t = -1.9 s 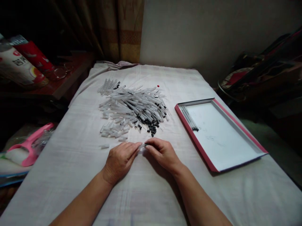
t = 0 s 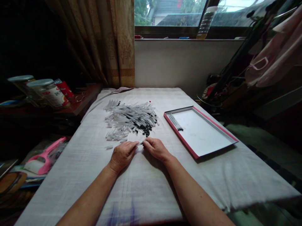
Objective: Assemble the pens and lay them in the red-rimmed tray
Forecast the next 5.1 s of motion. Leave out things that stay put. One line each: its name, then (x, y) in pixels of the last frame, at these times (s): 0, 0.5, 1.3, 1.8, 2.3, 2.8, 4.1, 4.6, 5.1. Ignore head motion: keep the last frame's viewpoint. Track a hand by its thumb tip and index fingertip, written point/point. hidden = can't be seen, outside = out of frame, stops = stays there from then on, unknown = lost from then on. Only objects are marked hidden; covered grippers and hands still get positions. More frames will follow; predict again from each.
translucent white pen barrel: (139, 144) (135, 132) (118, 133) (123, 136) (136, 140) (136, 142) (148, 123) (179, 122) (176, 121)
clear pen cap: hidden hidden (134, 129) (138, 121) (143, 134) (142, 139) (159, 117) (175, 115) (171, 112)
left hand: (135, 148)/(138, 143) (132, 143)/(133, 140) (119, 134)/(122, 135) (125, 138)/(127, 135) (133, 146)/(136, 140) (133, 147)/(136, 142) (133, 143)/(134, 136) (132, 143)/(135, 140) (131, 142)/(134, 140)
right hand: (143, 143)/(143, 146) (148, 135)/(147, 137) (135, 131)/(133, 130) (137, 121)/(136, 123) (143, 130)/(144, 133) (142, 138)/(139, 139) (155, 118)/(154, 122) (175, 115)/(176, 116) (170, 112)/(170, 112)

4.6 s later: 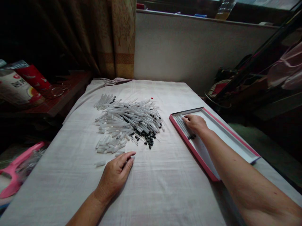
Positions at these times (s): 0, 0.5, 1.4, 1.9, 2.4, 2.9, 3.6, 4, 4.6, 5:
translucent white pen barrel: hidden hidden hidden (161, 128) (146, 139) (131, 155) (127, 154) (128, 154) (131, 156) (130, 155)
black ink refill: hidden hidden hidden hidden hidden hidden (163, 138) (157, 142) (144, 145) hidden
left hand: (131, 160)/(135, 154) (130, 159)/(134, 155) (131, 161)/(135, 156) (131, 161)/(135, 156) (129, 165)/(131, 155) (129, 162)/(130, 156) (125, 160)/(128, 150) (125, 160)/(128, 150) (128, 163)/(131, 154) (127, 161)/(129, 155)
right hand: (182, 118)/(183, 119) (179, 116)/(178, 115) (166, 138)/(166, 138) (160, 130)/(161, 131) (162, 138)/(160, 140) (159, 138)/(161, 135) (173, 134)/(172, 134) (172, 137)/(171, 137) (147, 148)/(141, 142) (147, 143)/(145, 142)

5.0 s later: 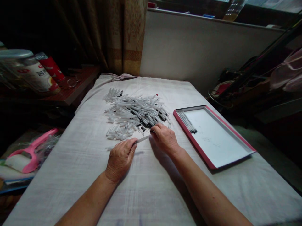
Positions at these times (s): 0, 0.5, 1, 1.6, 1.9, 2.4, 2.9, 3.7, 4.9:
translucent white pen barrel: (138, 141) (142, 142) (141, 143) (143, 144) (143, 144) (143, 144) (143, 145) (143, 145) hidden
black pen end plug: (151, 131) (152, 139) (152, 140) (153, 143) (154, 143) (153, 143) (154, 142) (154, 143) hidden
right hand: (153, 133)/(151, 133) (154, 142)/(151, 140) (153, 142)/(149, 141) (154, 144)/(153, 145) (154, 145)/(153, 144) (154, 145)/(153, 146) (155, 146)/(153, 143) (154, 145)/(154, 147) (170, 127)/(173, 127)

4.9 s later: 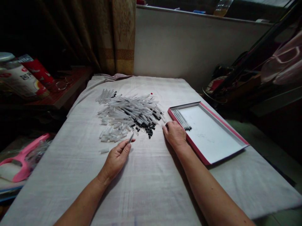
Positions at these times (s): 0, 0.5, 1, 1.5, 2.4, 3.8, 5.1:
translucent white pen barrel: hidden (134, 147) (138, 150) (139, 153) (200, 116) (187, 120) (187, 120)
black pen end plug: hidden hidden hidden hidden (202, 127) (193, 129) (193, 129)
clear pen cap: (166, 126) (149, 143) (146, 148) (145, 151) (196, 105) (181, 112) (181, 112)
translucent white pen barrel: hidden hidden hidden hidden hidden (155, 108) (125, 140)
right hand: (164, 126)/(167, 126) (151, 142)/(147, 143) (147, 148)/(143, 148) (147, 150)/(142, 152) (193, 104)/(195, 103) (154, 108)/(154, 108) (141, 132)/(144, 131)

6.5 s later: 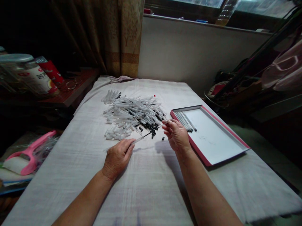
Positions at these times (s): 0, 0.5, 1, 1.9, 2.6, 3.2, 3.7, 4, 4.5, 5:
translucent white pen barrel: (134, 142) (135, 141) (136, 142) (138, 144) (139, 145) (138, 145) (139, 144) (139, 144) (138, 144) (123, 139)
black ink refill: (151, 132) (144, 134) hidden hidden hidden hidden hidden hidden hidden hidden
black pen end plug: (163, 139) (162, 138) (162, 138) (148, 141) (148, 144) (148, 144) (148, 143) (147, 142) (147, 143) (136, 146)
left hand: (133, 145)/(135, 141) (133, 146)/(134, 141) (134, 147)/(136, 141) (136, 149)/(138, 143) (136, 149)/(139, 145) (136, 149)/(138, 144) (135, 149)/(138, 144) (135, 149)/(138, 144) (134, 147)/(138, 143) (123, 136)/(127, 136)
right hand: (167, 120)/(170, 121) (148, 134)/(145, 133) (164, 139)/(163, 139) (148, 143)/(146, 141) (149, 144)/(147, 143) (149, 144)/(148, 146) (149, 144)/(147, 145) (148, 144)/(147, 147) (146, 142)/(150, 152) (137, 145)/(139, 154)

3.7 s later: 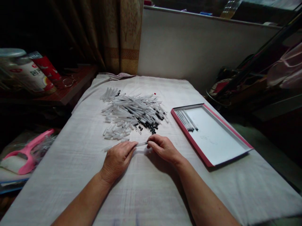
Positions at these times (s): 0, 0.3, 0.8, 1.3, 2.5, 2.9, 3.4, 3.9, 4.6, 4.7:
translucent white pen barrel: (138, 144) (138, 144) (137, 145) (122, 139) (137, 145) (141, 146) (143, 149) (143, 149) (201, 115) (200, 118)
black pen end plug: (148, 143) (147, 142) (147, 143) (135, 147) hidden hidden hidden hidden (202, 128) (204, 129)
clear pen cap: hidden hidden hidden hidden (154, 140) (152, 142) (151, 147) (150, 147) (200, 102) (196, 107)
left hand: (134, 149)/(138, 144) (134, 149)/(137, 144) (133, 148)/(137, 143) (122, 136)/(126, 136) (136, 150)/(139, 142) (137, 152)/(141, 145) (139, 154)/(142, 149) (139, 154)/(143, 149) (136, 146)/(138, 139) (136, 146)/(139, 140)
right hand: (148, 144)/(147, 145) (148, 144)/(147, 147) (146, 142)/(150, 153) (136, 146)/(138, 154) (154, 141)/(152, 140) (153, 142)/(151, 141) (150, 148)/(148, 148) (149, 146)/(147, 146) (196, 106)/(195, 104) (195, 109)/(196, 108)

